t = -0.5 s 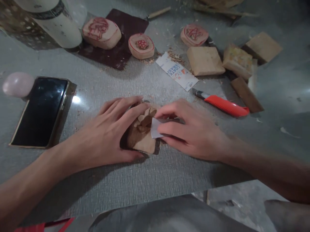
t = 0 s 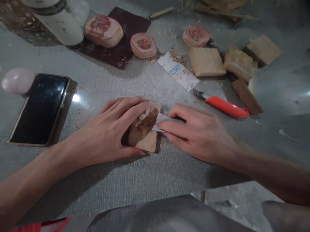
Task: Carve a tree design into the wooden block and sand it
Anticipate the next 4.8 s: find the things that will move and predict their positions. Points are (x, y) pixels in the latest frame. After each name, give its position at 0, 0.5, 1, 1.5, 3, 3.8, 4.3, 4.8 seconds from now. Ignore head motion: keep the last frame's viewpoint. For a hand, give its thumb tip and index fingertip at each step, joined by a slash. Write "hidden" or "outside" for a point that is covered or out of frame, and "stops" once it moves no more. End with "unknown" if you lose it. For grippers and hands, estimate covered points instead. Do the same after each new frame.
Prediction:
small folded sandpaper piece: (161, 123) (156, 134) (158, 130) (153, 140) (154, 134) (162, 121) (160, 122) (157, 126)
left hand: (142, 149)/(152, 108) (143, 147)/(152, 109) (142, 151)/(155, 112) (142, 154)/(155, 113) (144, 154)/(153, 111) (148, 148)/(150, 111) (149, 146)/(151, 110) (151, 146)/(149, 109)
right hand: (166, 129)/(164, 133) (161, 135)/(164, 142) (159, 135)/(163, 139) (157, 137)/(163, 144) (156, 135)/(162, 142) (159, 128)/(166, 136) (159, 128)/(165, 137) (160, 124)/(165, 136)

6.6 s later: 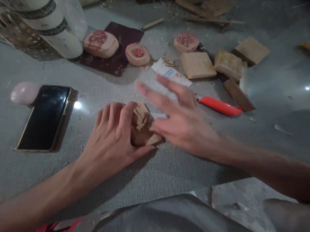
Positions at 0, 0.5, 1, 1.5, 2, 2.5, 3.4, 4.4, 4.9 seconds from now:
carved wooden block: (142, 126) (142, 124) (140, 127) (139, 128) (142, 124) (142, 123) (140, 127) (139, 123) (122, 102)
small folded sandpaper piece: (152, 125) (153, 124) (147, 141) (147, 141) (154, 123) (154, 122) hidden (169, 97) (166, 101)
left hand: (150, 143)/(139, 109) (153, 143)/(140, 110) (152, 142)/(140, 110) (152, 144)/(140, 108) (152, 143)/(138, 107) (151, 144)/(141, 109) (150, 142)/(139, 116) (139, 142)/(139, 109) (121, 121)/(122, 80)
right hand: (151, 126)/(158, 137) (150, 124)/(153, 132) (151, 127)/(153, 137) (150, 127)/(152, 137) (150, 124)/(153, 133) (150, 123)/(154, 132) (151, 123)/(144, 127) (168, 102)/(165, 107) (167, 104)/(162, 106)

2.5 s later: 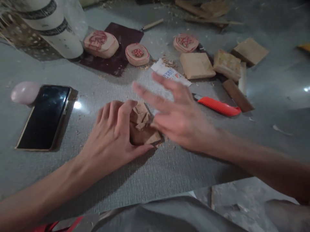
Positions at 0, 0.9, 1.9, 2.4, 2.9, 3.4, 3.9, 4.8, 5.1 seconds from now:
carved wooden block: (141, 124) (140, 128) (138, 124) (121, 103) (123, 112) (106, 107) (108, 104) (122, 122) (125, 129)
small folded sandpaper piece: (153, 123) hidden (168, 99) (165, 102) (166, 101) (166, 103) (165, 104) (167, 105) (165, 107)
left hand: (151, 145)/(140, 110) (150, 143)/(139, 117) (139, 142)/(138, 111) (121, 122)/(122, 82) (123, 120)/(126, 84) (111, 119)/(105, 79) (111, 113)/(115, 75) (120, 112)/(119, 91) (126, 118)/(127, 96)
right hand: (150, 124)/(154, 133) (151, 124)/(144, 128) (168, 103)/(165, 108) (166, 105)/(161, 108) (166, 105)/(163, 110) (166, 106)/(167, 110) (165, 107)/(166, 111) (169, 108)/(167, 114) (167, 109)/(164, 117)

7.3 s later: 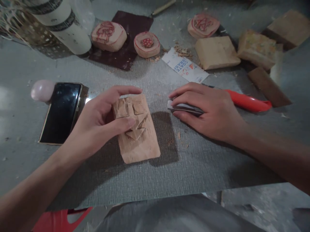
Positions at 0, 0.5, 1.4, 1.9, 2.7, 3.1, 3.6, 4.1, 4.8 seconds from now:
carved wooden block: (136, 128) (136, 128) (138, 131) (148, 129) (150, 125) stops
small folded sandpaper piece: (174, 106) (174, 106) (176, 101) (170, 127) (170, 120) (167, 125) (172, 115) (168, 120) (164, 125)
left hand: (140, 119)/(140, 93) (141, 120)/(143, 95) (139, 125)/(146, 103) (147, 139)/(158, 117) (147, 136)/(145, 123) (149, 136)/(143, 125) (143, 131)/(140, 123) (148, 133)/(141, 124) (147, 132)/(140, 125)
right hand: (173, 112)/(171, 110) (177, 111)/(172, 111) (180, 105)/(177, 108) (168, 136)/(163, 126) (177, 125)/(178, 134) (173, 128)/(177, 138) (173, 124)/(174, 131) (170, 126)/(173, 132) (171, 126)/(174, 130)

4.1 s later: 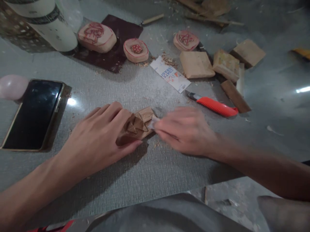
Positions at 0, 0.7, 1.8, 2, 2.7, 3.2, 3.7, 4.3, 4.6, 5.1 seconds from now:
carved wooden block: (137, 126) (137, 127) (135, 130) (135, 130) (134, 131) (134, 129) (132, 136) (132, 140) (133, 136) (132, 128)
small folded sandpaper piece: (155, 123) (151, 128) (147, 130) (147, 129) (152, 121) (150, 121) (153, 120) (152, 130) (156, 118) (161, 101)
left hand: (135, 135)/(129, 126) (134, 134)/(127, 127) (135, 137)/(137, 117) (136, 138)/(135, 121) (132, 145)/(134, 121) (135, 143)/(132, 118) (139, 136)/(138, 104) (137, 127)/(143, 114) (140, 124)/(146, 113) (137, 120)/(140, 109)
right hand: (156, 129)/(159, 134) (157, 128)/(160, 133) (153, 131)/(156, 135) (152, 130)/(155, 135) (153, 129)/(154, 131) (155, 127)/(153, 133) (156, 126)/(152, 128) (154, 138)/(149, 136) (157, 127)/(151, 129) (157, 120)/(151, 121)

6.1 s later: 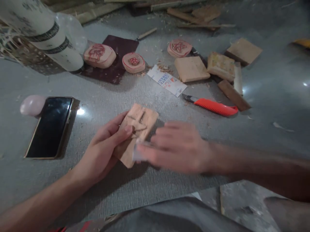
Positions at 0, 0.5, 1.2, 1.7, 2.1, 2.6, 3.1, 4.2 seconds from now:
carved wooden block: (136, 134) (133, 138) (135, 133) (136, 135) (134, 132) (132, 130) stops
small folded sandpaper piece: (139, 151) (158, 111) (139, 152) (139, 149) (161, 102) (153, 111) (148, 116) (147, 118)
right hand: (149, 139)/(144, 147) (160, 117)/(159, 122) (148, 138)/(150, 145) (148, 138)/(146, 142) (161, 116)/(158, 118) (150, 129)/(147, 127) (149, 131)/(143, 129) (148, 131)/(143, 130)

